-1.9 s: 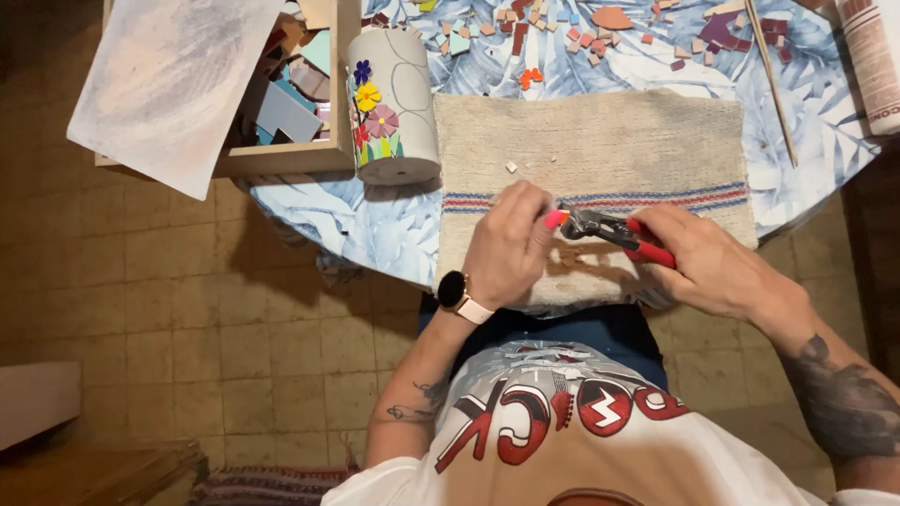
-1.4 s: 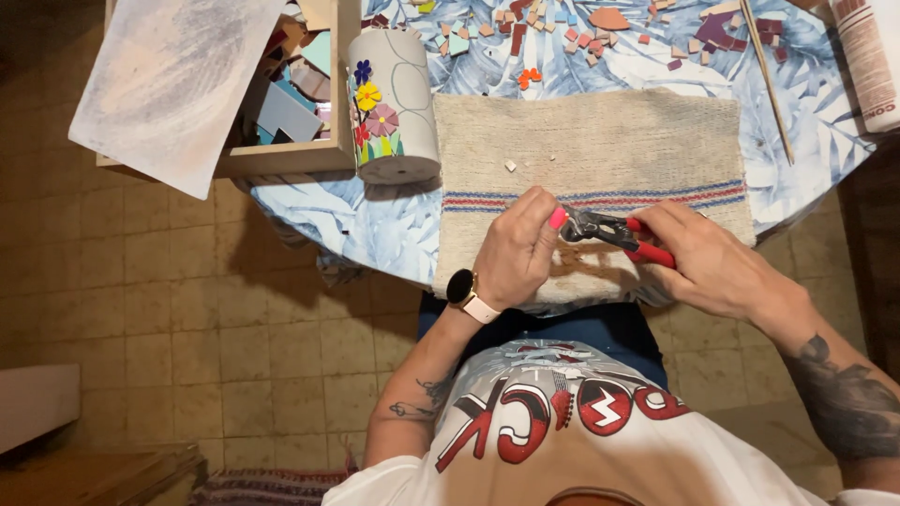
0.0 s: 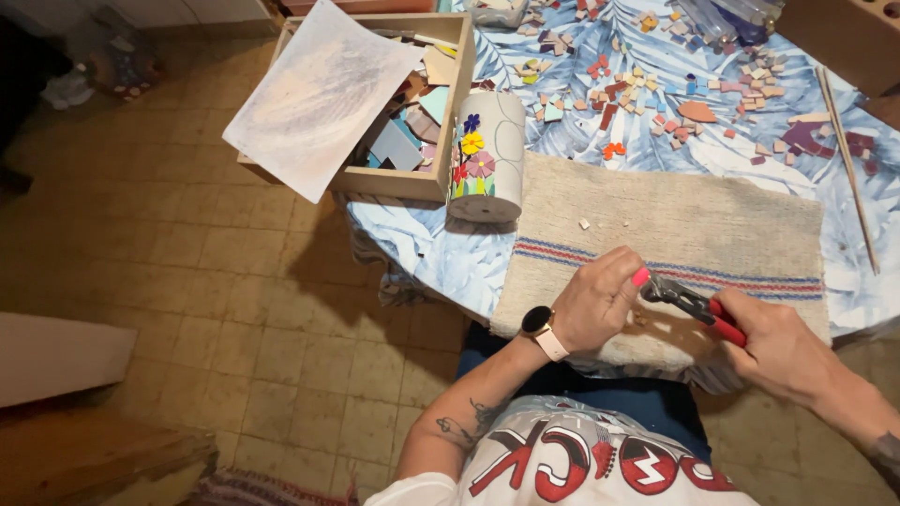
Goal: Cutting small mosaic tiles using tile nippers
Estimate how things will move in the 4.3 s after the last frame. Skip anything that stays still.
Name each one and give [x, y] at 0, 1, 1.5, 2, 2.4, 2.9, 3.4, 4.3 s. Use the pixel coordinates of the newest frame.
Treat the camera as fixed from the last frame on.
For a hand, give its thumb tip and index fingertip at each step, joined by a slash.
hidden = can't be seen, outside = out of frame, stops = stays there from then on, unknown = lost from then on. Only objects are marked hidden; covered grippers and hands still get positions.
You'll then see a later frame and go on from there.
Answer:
red-handled tile nippers: [700, 308] [696, 306] [697, 312] [699, 317] [701, 319] [702, 321] [698, 317] [701, 326]
right hand: [717, 335]/[728, 328] [713, 338]/[700, 294] [711, 335]/[711, 319] [725, 348]/[703, 311] [719, 350]/[699, 314] [715, 353]/[706, 326] [711, 348]/[702, 321] [720, 357]/[701, 317]

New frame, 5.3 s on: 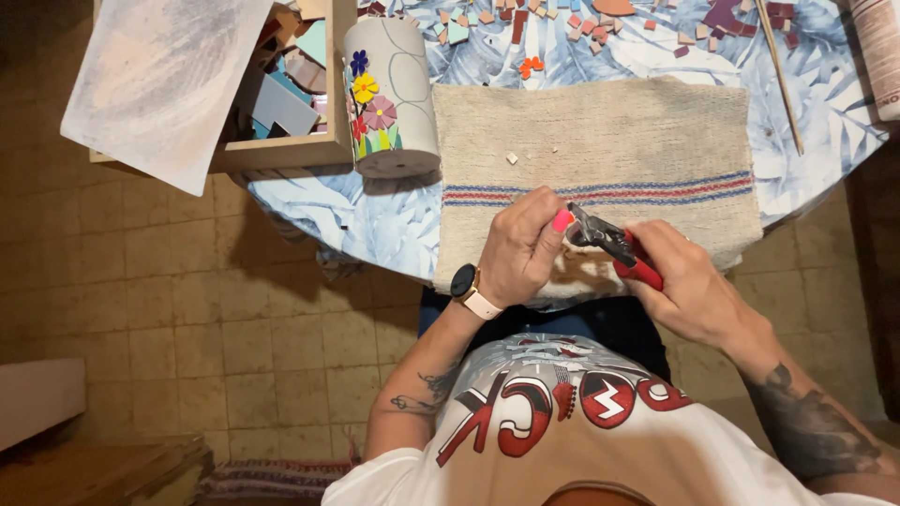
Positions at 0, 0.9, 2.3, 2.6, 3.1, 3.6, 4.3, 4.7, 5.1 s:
left hand: [563, 215]/[556, 232] [574, 235]/[560, 243] [565, 224]/[557, 238] [567, 221]/[562, 228] [562, 220]/[563, 221] [564, 222]/[561, 228] [567, 226]/[558, 232] stops
right hand: [630, 277]/[619, 236] [654, 282]/[634, 240] [652, 274]/[628, 233] stops

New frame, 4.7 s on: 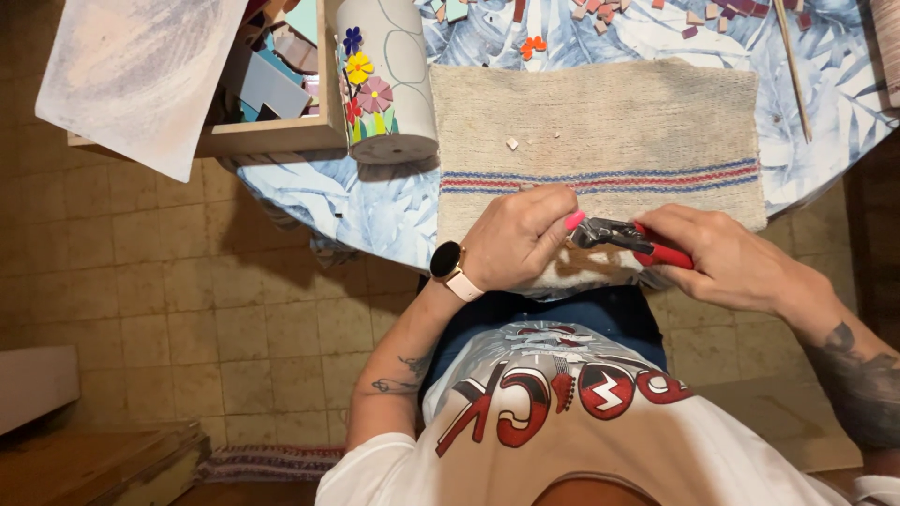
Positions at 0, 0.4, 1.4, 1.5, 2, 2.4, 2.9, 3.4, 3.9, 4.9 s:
small orange petal tile: hidden hidden [576, 233] [576, 233] [574, 231] [573, 230] [574, 222] [575, 213] [570, 205] [581, 203]
right hand: [658, 266]/[633, 226] [652, 264]/[632, 233] [661, 265]/[639, 224] [663, 266]/[637, 222] [659, 264]/[637, 231] [650, 252]/[654, 242] [654, 262]/[636, 226] [654, 260]/[634, 229] [651, 264]/[633, 229] [651, 266]/[640, 242]

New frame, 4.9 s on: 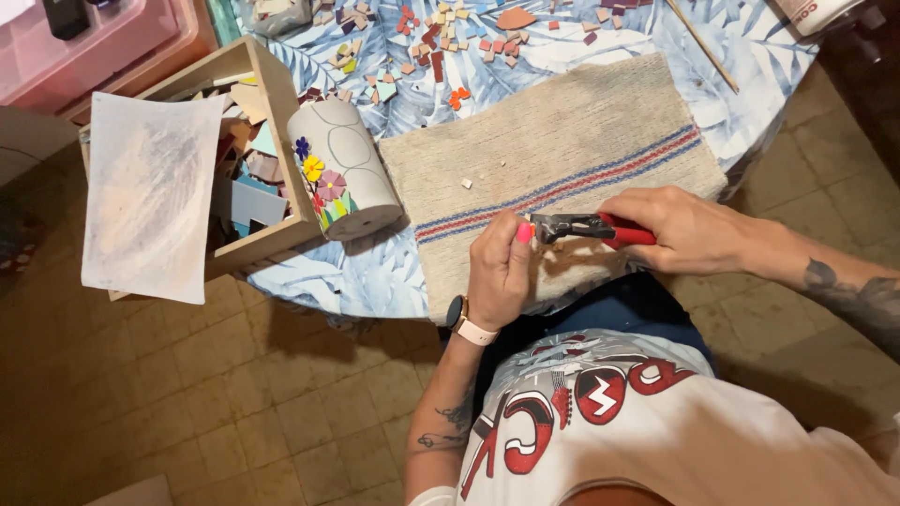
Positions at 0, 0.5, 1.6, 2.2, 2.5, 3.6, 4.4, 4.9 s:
red-handled tile nippers: [599, 228] [631, 156] stops
small orange petal tile: [527, 218] hidden hidden [471, 145] [470, 136] [469, 105] stops
left hand: [524, 229]/[526, 251] [506, 223]/[508, 244] [462, 183]/[481, 191] [454, 157]/[472, 152] [464, 194]/[453, 189] [473, 204]/[472, 197] stops
right hand: [627, 251]/[608, 233] [614, 193]/[643, 126] [494, 184]/[480, 171] [489, 151]/[473, 138] [504, 98]/[501, 87] [472, 105]/[476, 94] [470, 101]/[472, 92] [468, 99]/[469, 92]

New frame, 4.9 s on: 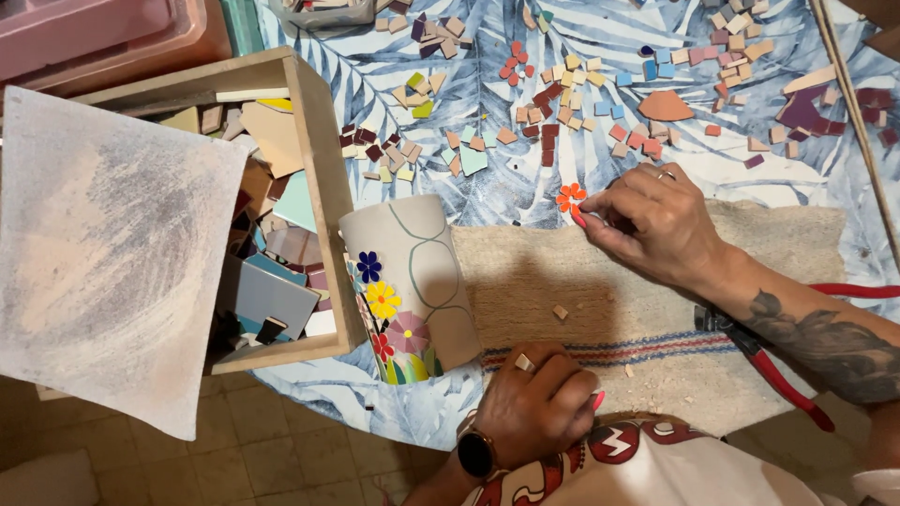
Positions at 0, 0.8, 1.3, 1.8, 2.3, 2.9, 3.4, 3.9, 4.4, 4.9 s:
red-handled tile nippers: [759, 330] [759, 330] [769, 328] outside [818, 355] [752, 417] [735, 419] stops
small square orange tile with pale back: [561, 312] [561, 312] [561, 312] [604, 364] [671, 445] outside outside stops
left hand: [585, 390]/[587, 384] [588, 404]/[581, 393] [553, 399]/[557, 389] [573, 320]/[548, 321] [679, 464]/[657, 464] outside outside outside/[684, 498] outside/[678, 501] outside/[679, 500]
right hand: [584, 213]/[588, 205] [735, 353]/[753, 312] [753, 367]/[778, 369] outside [816, 424]/[810, 385] [794, 458]/[761, 407] [774, 467]/[744, 411] [771, 475]/[743, 415] stops

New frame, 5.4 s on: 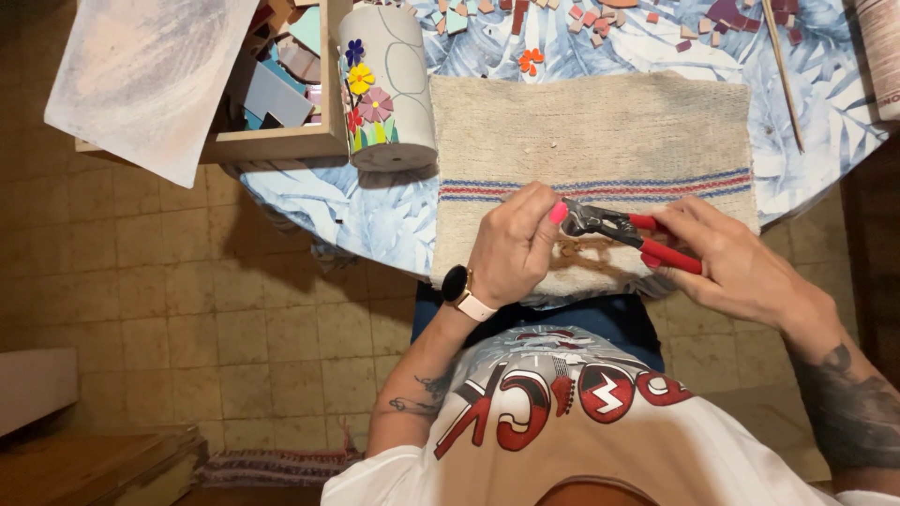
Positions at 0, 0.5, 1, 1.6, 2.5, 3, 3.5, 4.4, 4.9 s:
red-handled tile nippers: [630, 232] [631, 232] [645, 236] [645, 232] [656, 237] [651, 237] [650, 238] [655, 241] [657, 243]
left hand: [558, 207]/[551, 223] [561, 203]/[554, 222] [570, 205]/[564, 216] [568, 209]/[566, 218] [578, 210]/[572, 220] [579, 202]/[574, 215] [577, 204]/[573, 215] [580, 207]/[578, 214] [579, 212]/[576, 220]
right hand: [653, 265]/[637, 218] [658, 268]/[651, 231] [674, 269]/[656, 223] [678, 266]/[658, 225] [688, 271]/[659, 224] [668, 269]/[655, 222] [667, 270]/[659, 231] [669, 274]/[659, 235] [677, 274]/[661, 229]

